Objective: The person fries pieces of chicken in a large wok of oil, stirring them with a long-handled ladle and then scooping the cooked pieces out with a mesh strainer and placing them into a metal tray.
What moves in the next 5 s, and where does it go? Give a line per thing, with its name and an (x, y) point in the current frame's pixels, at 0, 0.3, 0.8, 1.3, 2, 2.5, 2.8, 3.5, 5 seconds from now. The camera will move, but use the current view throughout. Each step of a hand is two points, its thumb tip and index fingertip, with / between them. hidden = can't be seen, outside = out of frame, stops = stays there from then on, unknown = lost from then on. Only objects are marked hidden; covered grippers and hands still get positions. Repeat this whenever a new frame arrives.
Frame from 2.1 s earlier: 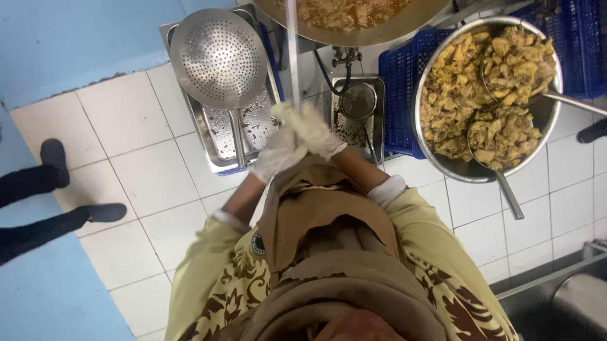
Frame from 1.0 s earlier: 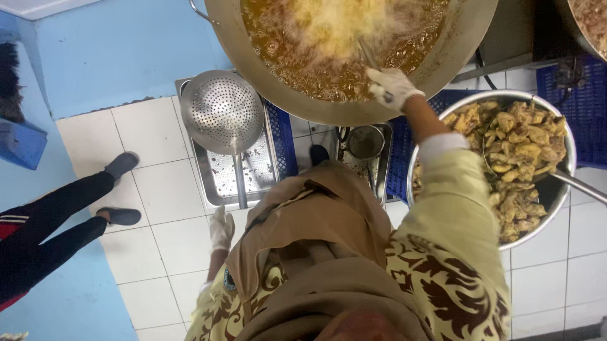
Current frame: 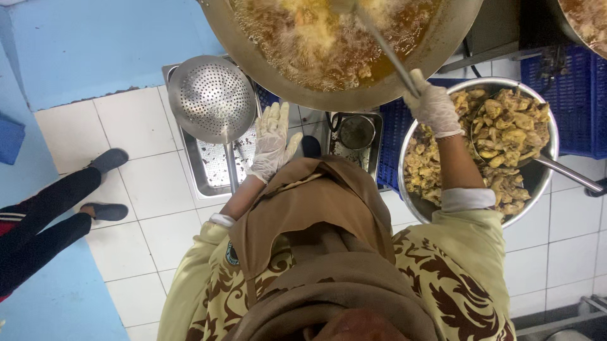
long-handled metal spatula: (379, 40) (434, 34) (366, 55) (356, 58) (450, 23) outside (382, 11) (350, 54) (361, 91)
left hand: (299, 136)/(283, 104) (298, 138)/(279, 109) (296, 139)/(273, 114) (305, 136)/(288, 107) (305, 132)/(286, 104) (298, 134)/(277, 109) (299, 131)/(279, 105) (304, 138)/(285, 109) (309, 145)/(293, 115)
right hand: (406, 90)/(411, 85) (431, 82)/(437, 76) (381, 91)/(380, 82) (378, 111)/(378, 94) (439, 63)/(442, 59) (400, 42)/(404, 24) (392, 49)/(392, 28) (377, 101)/(375, 82) (378, 141)/(377, 123)

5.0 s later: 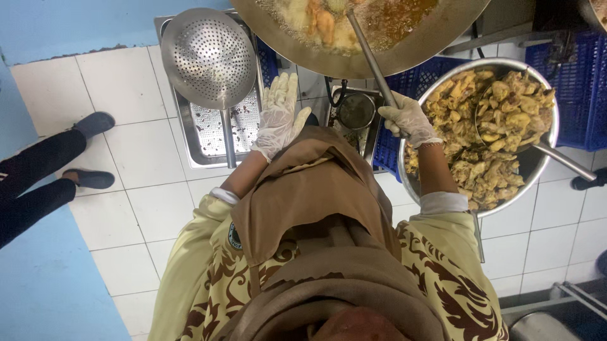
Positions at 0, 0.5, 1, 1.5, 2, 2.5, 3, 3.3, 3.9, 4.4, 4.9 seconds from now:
long-handled metal spatula: (367, 52) (398, 73) (385, 105) (391, 107) (333, 163) (275, 156) (257, 159) (253, 198) stops
large perforated steel skimmer: (211, 64) (211, 64) (211, 64) (230, 58) (227, 91) (206, 106) (216, 103) (215, 112) (240, 123) (211, 147) (207, 152)
round wire mesh strainer: (357, 112) (357, 112) (357, 112) (357, 112) (357, 112) (357, 112) (357, 112) (357, 112) (357, 112) (357, 112) (332, 152)
left hand: (307, 111)/(291, 76) (296, 123)/(282, 92) (263, 139)/(248, 119) (259, 140)/(253, 136) (246, 163)/(249, 163) (230, 213)/(230, 203) (239, 190)/(239, 187) (237, 205)/(237, 203) (258, 205)/(257, 204) (235, 193)/(235, 190) (232, 202)/(232, 197)
right hand: (379, 110)/(379, 92) (400, 117)/(416, 92) (381, 140)/(388, 140) (388, 166)/(386, 164) (346, 185)/(348, 189) (278, 164)/(286, 166) (265, 172)/(267, 146) (285, 178)/(286, 163) (338, 193)/(340, 190) (326, 198)/(329, 194) (325, 191)/(327, 190)

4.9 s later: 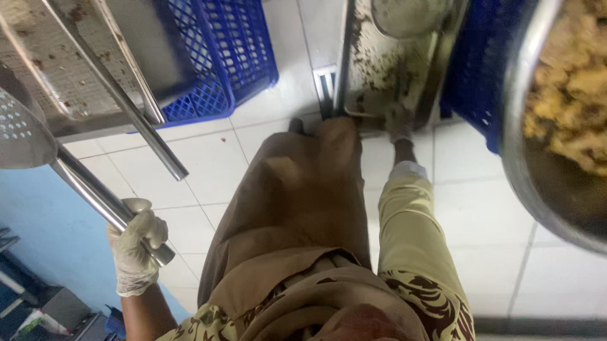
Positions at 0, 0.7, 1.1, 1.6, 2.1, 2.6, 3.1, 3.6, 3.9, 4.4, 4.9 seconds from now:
large perforated steel skimmer: (21, 131) outside hidden hidden hidden hidden hidden hidden hidden hidden hidden
round wire mesh strainer: (410, 17) (381, 134) hidden hidden hidden hidden hidden hidden hidden hidden hidden
left hand: (148, 216)/(146, 206) outside/(118, 324) (38, 320)/(38, 302) (41, 240)/(34, 222) outside/(5, 266) (14, 252)/(25, 239) outside outside outside/(3, 218) (22, 149)/(39, 157) outside/(5, 255)
right hand: (385, 107)/(392, 102) (365, 313)/(373, 292) outside unknown

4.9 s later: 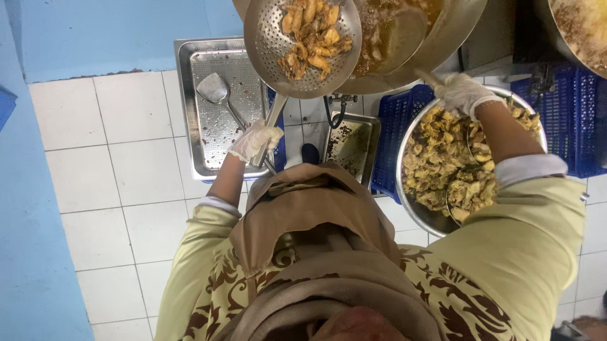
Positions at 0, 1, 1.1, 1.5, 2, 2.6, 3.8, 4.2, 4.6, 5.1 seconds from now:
large perforated steel skimmer: (302, 45) (284, 53) (282, 48) (292, 43) (306, 42) (317, 37) (309, 59) (313, 59) (305, 59) (308, 47)
round wire mesh strainer: (398, 42) outside outside outside outside (349, 18) (397, 60) (384, 21) outside outside
batch of golden-brown fried chicken pieces: (311, 38) (296, 45) (294, 41) (304, 35) (314, 34) (314, 34) (313, 53) (316, 50) (309, 52) (311, 41)
left hand: (278, 133)/(279, 138) (251, 153)/(260, 159) (249, 149)/(256, 161) (266, 140)/(267, 145) (284, 128)/(282, 135) (293, 115)/(296, 121) (268, 158)/(272, 161) (266, 152)/(264, 165) (270, 154)/(273, 155) (275, 143)/(275, 148)
right hand: (432, 84)/(433, 86) (350, 18)/(350, 26) (359, 22)/(357, 28) (394, 51)/(388, 50) (422, 95)/(417, 80) (411, 109)/(417, 89) (448, 96)/(446, 110) (395, 55)/(386, 68) (381, 9)/(372, 24) (401, 60)/(401, 65)

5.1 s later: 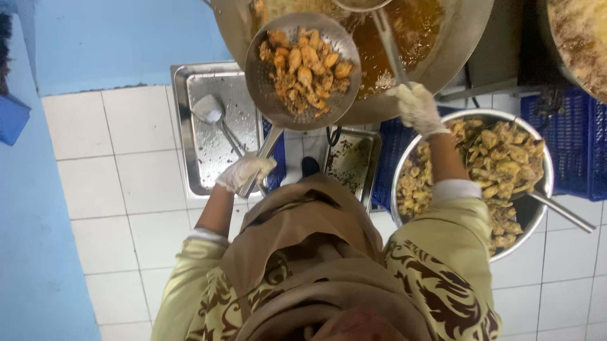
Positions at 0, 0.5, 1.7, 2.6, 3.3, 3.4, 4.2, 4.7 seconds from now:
large perforated steel skimmer: (302, 76) (305, 73) (310, 79) (304, 86) (301, 83) (302, 81) (310, 75) (313, 72)
round wire mesh strainer: (368, 6) (357, 46) (415, 62) (352, 49) (351, 2) (365, 8) (329, 54) (397, 66)
left hand: (267, 168)/(268, 172) (278, 151)/(277, 157) (281, 156)/(284, 162) (274, 178)/(274, 182) (269, 173)/(272, 177) (271, 169)/(272, 173) (283, 153)/(284, 159) (289, 149)/(287, 153)
right hand: (394, 90)/(394, 94) (411, 145)/(414, 147) (436, 153)/(443, 145) (365, 62)/(371, 74) (393, 85)/(393, 88) (408, 96)/(409, 96) (403, 165)/(403, 143) (404, 176)/(417, 158)

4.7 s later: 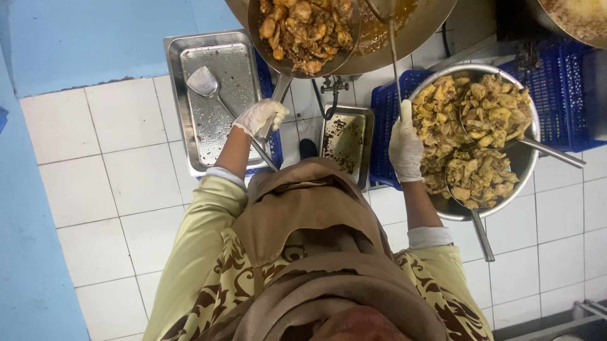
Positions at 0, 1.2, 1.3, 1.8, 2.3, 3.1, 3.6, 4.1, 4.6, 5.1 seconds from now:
large perforated steel skimmer: (303, 30) (288, 48) (279, 53) (203, 71) (207, 77) (218, 85) (219, 68) stops
round wire mesh strainer: (383, 13) (334, 100) (329, 99) (269, 110) (257, 111) (245, 119) (256, 102) (392, 7) (398, 4) outside
batch of golden-brown fried chicken pieces: (305, 28) (291, 47) (283, 52) (206, 68) (208, 74) (221, 83) (221, 64) stops
left hand: (285, 110)/(282, 114) (276, 131)/(279, 138) (270, 134)/(274, 141) (227, 156)/(225, 166) (233, 141)/(235, 147) (213, 157)/(206, 153) (194, 155)/(188, 151) (255, 113)/(253, 107) (301, 89)/(284, 52) (297, 94)/(277, 63)
right hand: (398, 123)/(409, 103) (342, 141)/(339, 143) (340, 141)/(337, 143) (297, 143)/(300, 149) (276, 135)/(282, 145) (305, 164)/(311, 162) (331, 160)/(340, 164) (425, 79)/(430, 76) (406, 81)/(406, 77) (330, 16)/(325, 26)

